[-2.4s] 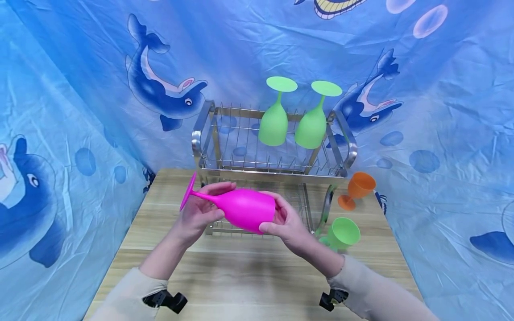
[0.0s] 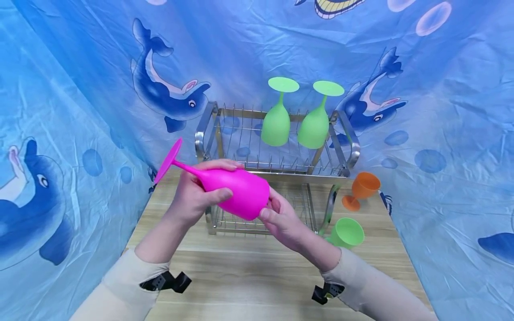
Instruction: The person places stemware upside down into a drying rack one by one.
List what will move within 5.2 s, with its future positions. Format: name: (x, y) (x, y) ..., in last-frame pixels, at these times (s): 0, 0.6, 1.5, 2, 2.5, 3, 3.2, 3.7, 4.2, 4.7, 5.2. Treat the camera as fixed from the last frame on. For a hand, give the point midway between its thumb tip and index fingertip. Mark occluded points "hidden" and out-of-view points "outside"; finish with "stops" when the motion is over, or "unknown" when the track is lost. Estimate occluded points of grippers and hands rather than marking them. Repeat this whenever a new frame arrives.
pink plastic goblet: (229, 187) (220, 116) (234, 112) (237, 116) stops
left hand: (231, 178) (231, 108) (243, 106) (246, 113) (246, 118) (248, 113) (249, 114) (245, 113) (229, 107) (191, 121) (172, 150)
right hand: (248, 196) (329, 167) (349, 137) (347, 138) (348, 138) (347, 137) (348, 138) (347, 137) (347, 137) (347, 138) (355, 150)

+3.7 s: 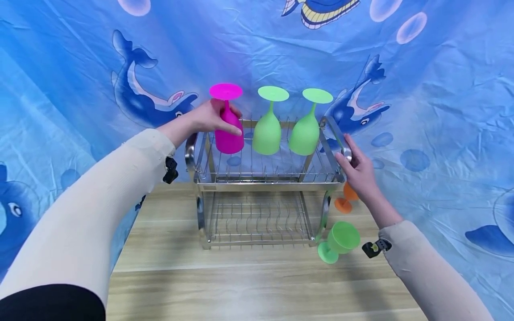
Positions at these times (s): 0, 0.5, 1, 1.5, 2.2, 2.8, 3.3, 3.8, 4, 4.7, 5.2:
green plastic goblet: (340, 241) (340, 241) (340, 241) (340, 241) (340, 241) (340, 241) (341, 240) (340, 240) (340, 240) (307, 237) (284, 230)
left hand: (235, 122) (219, 117) (180, 133) (160, 165) (165, 214) (187, 233) (197, 239) (202, 243) (206, 245) (236, 250) (252, 242)
right hand: (338, 143) (338, 143) (338, 143) (346, 155) (356, 211) (349, 232) (344, 236) (341, 237) (341, 237) (311, 232) (287, 223)

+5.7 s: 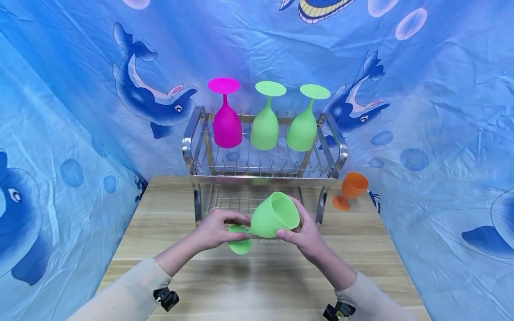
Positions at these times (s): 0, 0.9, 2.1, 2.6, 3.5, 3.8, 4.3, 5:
green plastic goblet: (267, 220) (254, 223) (245, 230) (249, 219) (240, 213) (241, 214) (240, 213) (231, 215)
left hand: (246, 232) (231, 237) (221, 236) (195, 199) (222, 208) (234, 202) (240, 207) (234, 209)
right hand: (273, 215) (272, 218) (258, 228) (265, 216) (255, 214) (256, 215) (255, 215) (246, 214)

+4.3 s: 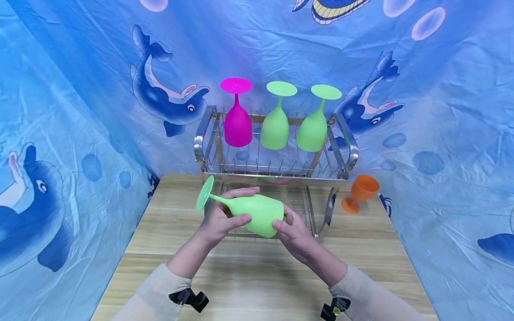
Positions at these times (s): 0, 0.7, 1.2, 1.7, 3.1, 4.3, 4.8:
green plastic goblet: (249, 211) (241, 213) (235, 204) (221, 182) (226, 130) (229, 141) (230, 141)
left hand: (249, 205) (243, 207) (236, 199) (227, 179) (233, 129) (236, 143) (229, 134)
right hand: (263, 213) (255, 212) (253, 207) (281, 199) (349, 148) stops

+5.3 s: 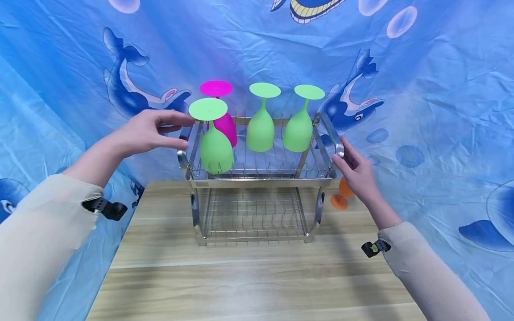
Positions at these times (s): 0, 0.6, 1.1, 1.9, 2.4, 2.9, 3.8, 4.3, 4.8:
orange plastic goblet: (345, 190) (345, 190) (345, 190) (351, 186) (350, 187) (358, 201) (306, 235) (269, 228) (260, 225)
left hand: (185, 132) (158, 167) (159, 208) (173, 231) (175, 235) (181, 237) (220, 240) (241, 236) (239, 232)
right hand: (334, 146) (363, 167) (361, 184) (355, 180) (354, 181) (364, 196) (310, 225) (274, 216) (266, 211)

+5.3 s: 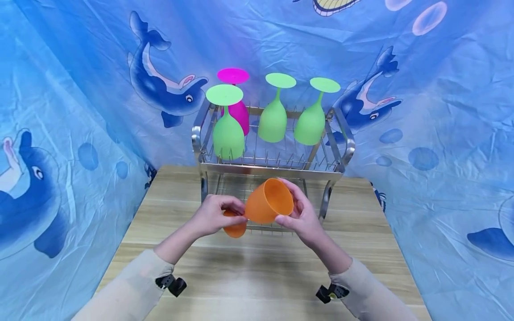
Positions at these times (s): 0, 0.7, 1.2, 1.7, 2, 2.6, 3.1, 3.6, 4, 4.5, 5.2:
orange plastic goblet: (263, 205) (255, 212) (252, 212) (252, 209) (257, 210) (266, 199) (253, 202) (248, 202) (244, 204) (239, 205) (239, 203)
left hand: (242, 219) (231, 222) (228, 220) (229, 215) (219, 196) (191, 198) (230, 198) (243, 193) stops
right hand: (271, 198) (273, 211) (266, 214) (265, 211) (273, 209) (280, 203) (266, 208) (260, 210) (256, 211) stops

